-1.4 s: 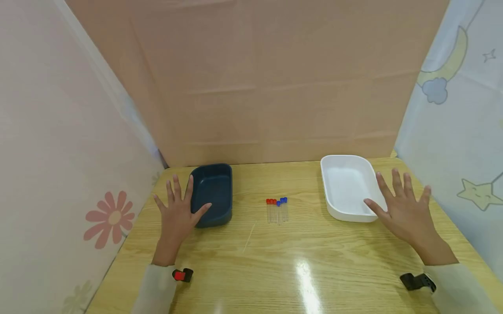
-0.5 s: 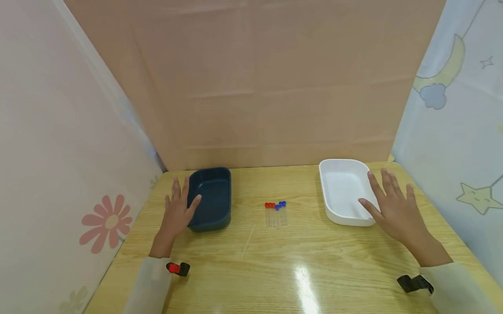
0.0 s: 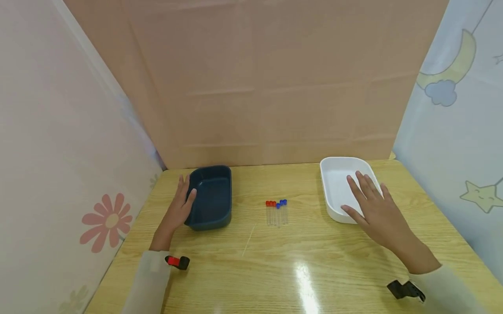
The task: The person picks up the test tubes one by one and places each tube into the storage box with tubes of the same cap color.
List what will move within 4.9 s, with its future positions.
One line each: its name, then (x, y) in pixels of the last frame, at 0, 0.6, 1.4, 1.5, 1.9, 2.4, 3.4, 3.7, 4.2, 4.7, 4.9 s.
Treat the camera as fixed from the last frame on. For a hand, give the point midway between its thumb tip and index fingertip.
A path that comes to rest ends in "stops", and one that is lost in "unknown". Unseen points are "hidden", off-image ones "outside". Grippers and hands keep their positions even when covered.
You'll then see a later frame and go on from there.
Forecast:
right hand: (352, 195) (325, 206) (312, 214) (309, 215) (302, 216) (295, 212) (290, 210) stops

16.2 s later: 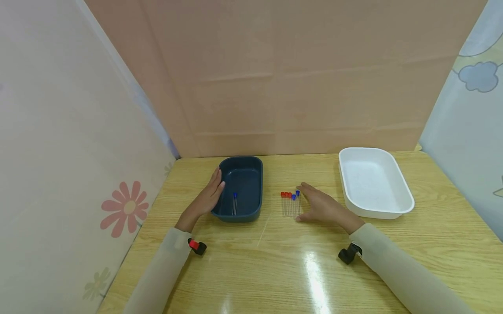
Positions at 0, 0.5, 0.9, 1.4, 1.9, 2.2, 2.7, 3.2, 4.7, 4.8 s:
blue-capped test tube: (299, 202) (299, 202) (299, 203) (299, 203) (299, 203) (300, 203) (297, 199) (289, 197) (253, 202) (251, 202)
right hand: (301, 205) (300, 204) (300, 205) (302, 205) (303, 204) (303, 204) (299, 200) (291, 198) (254, 203) (252, 203)

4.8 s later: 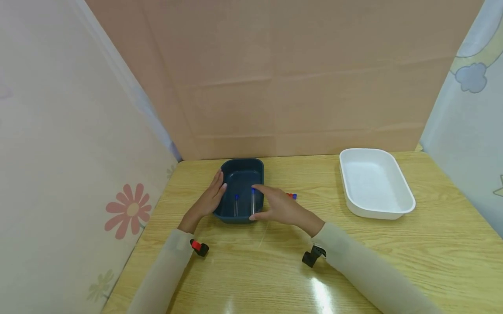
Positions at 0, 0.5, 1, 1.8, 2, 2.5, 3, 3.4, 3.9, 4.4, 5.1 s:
blue-capped test tube: (253, 202) (246, 201) (239, 200) (239, 202) (240, 202) stops
right hand: (254, 203) (246, 202) (240, 201) (240, 204) (239, 205) (240, 207) (240, 208) (238, 205) (241, 199) (259, 204) (290, 207)

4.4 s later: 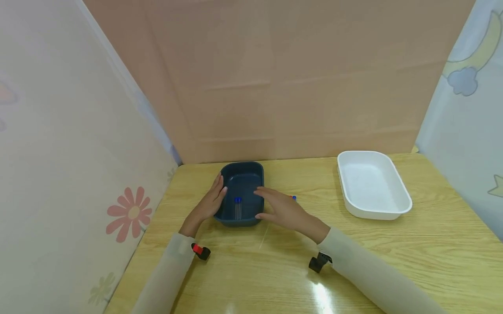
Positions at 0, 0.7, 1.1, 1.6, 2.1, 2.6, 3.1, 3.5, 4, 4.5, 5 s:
blue-capped test tube: (295, 206) (295, 206) (295, 206) (295, 206) (295, 207) (294, 201) (273, 197) (258, 195) (246, 200) (243, 203) (244, 204)
right hand: (259, 206) (289, 208) (298, 207) (300, 208) (299, 209) (297, 203) (277, 198) (261, 196) (248, 201) (245, 204) (245, 206)

